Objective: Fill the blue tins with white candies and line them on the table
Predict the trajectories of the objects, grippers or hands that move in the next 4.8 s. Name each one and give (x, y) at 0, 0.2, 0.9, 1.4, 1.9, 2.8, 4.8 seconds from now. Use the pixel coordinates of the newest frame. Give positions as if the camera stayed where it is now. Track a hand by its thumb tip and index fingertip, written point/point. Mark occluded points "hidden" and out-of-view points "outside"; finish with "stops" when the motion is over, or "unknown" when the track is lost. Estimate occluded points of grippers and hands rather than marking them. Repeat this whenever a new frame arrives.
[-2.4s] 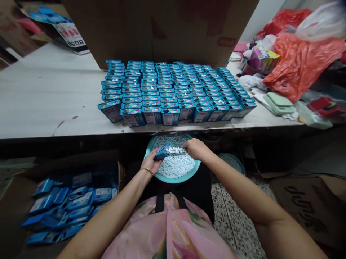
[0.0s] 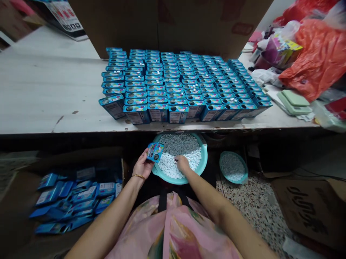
narrow metal scoop: (174, 158) (171, 156) (177, 153) (181, 152) (174, 157) (175, 152) (179, 165)
blue candy tin: (155, 152) (154, 151) (163, 149) (162, 148) (153, 151) (161, 150) (112, 114)
left hand: (147, 154)/(147, 149) (146, 153)/(147, 149) (156, 151)/(156, 147) (155, 150)/(156, 146) (146, 153)/(145, 149) (155, 152)/(155, 148) (90, 104)/(104, 108)
right hand: (180, 161)/(176, 160) (179, 160)/(174, 158) (190, 153)/(186, 155) (195, 153)/(192, 155) (178, 160)/(175, 158) (187, 152)/(184, 154) (190, 163)/(185, 166)

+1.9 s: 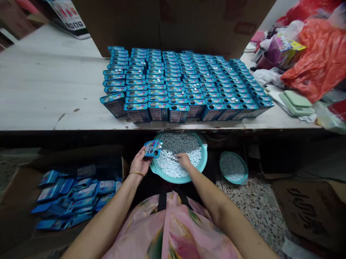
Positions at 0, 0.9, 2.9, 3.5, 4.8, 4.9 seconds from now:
narrow metal scoop: (174, 156) (175, 151) (179, 165) stops
blue candy tin: (152, 150) (161, 149) (112, 113) stops
left hand: (145, 151)/(145, 148) (154, 151)/(154, 147) (90, 102)/(104, 106) (91, 204)/(89, 203) unknown
right hand: (177, 159)/(174, 158) (186, 151)/(184, 154) (190, 163)/(184, 165) (191, 158)/(185, 156) (180, 170)/(184, 169) (180, 169)/(185, 169)

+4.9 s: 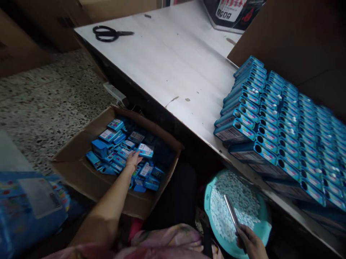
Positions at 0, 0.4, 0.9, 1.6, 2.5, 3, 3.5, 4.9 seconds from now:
narrow metal scoop: (232, 212) (235, 206) (253, 214) (226, 195) (279, 233) (274, 229) (281, 236) (231, 201)
blue candy tin: (144, 151) (176, 215) (193, 220) (230, 207) (249, 202) (251, 203) (250, 206) (244, 195)
left hand: (141, 151)/(140, 151) (172, 212)/(174, 196) (192, 227)/(197, 203) (236, 205)/(229, 194) (252, 211)/(251, 197) (255, 214)/(254, 199) (253, 211)/(254, 199) (243, 201)/(241, 187)
right hand: (237, 227)/(236, 226) (242, 221)/(239, 220) (267, 227)/(258, 220) (232, 204)/(225, 197) (299, 258)/(286, 248) (291, 253)/(279, 243) outside/(286, 248) (237, 212)/(230, 201)

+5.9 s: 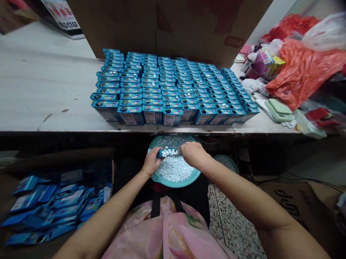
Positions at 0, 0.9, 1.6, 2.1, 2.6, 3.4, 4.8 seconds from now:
narrow metal scoop: (172, 153) (171, 159) (178, 153) (178, 152) (170, 160) (173, 154) (176, 155)
blue candy tin: (161, 153) (159, 154) (158, 152) (162, 154) (153, 151) (161, 155) (156, 155)
left hand: (162, 158)/(164, 150) (158, 156)/(156, 148) (160, 156)/(159, 148) (162, 157)/(163, 149) (154, 153)/(149, 146) (162, 159)/(163, 151) (157, 159)/(156, 150)
right hand: (185, 153)/(183, 153) (178, 162)/(173, 161) (191, 156)/(185, 158) (192, 153)/(188, 154) (174, 163)/(169, 162) (188, 155)/(183, 156) (189, 156)/(182, 155)

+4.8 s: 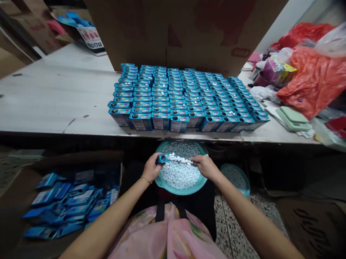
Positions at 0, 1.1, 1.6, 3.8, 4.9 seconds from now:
narrow metal scoop: (182, 160) (191, 166) (187, 171) hidden hidden
blue candy tin: (162, 160) (151, 159) (98, 151) (94, 109) (94, 109)
blue candy tin: hidden hidden hidden (41, 185) (52, 181)
left hand: (163, 163)/(162, 155) (149, 166)/(148, 156) (94, 159)/(86, 149) (63, 171)/(61, 170) (58, 173)/(52, 176)
right hand: (195, 163)/(187, 161) (202, 169)/(196, 165) (197, 173)/(193, 171) unknown

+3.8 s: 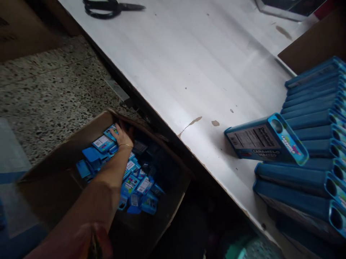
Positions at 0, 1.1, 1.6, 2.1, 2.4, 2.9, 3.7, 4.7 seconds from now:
blue candy tin: (112, 133) (122, 140) outside outside outside outside outside outside
left hand: (133, 131)/(132, 127) (131, 137)/(125, 132) outside/(198, 239) outside outside outside outside outside

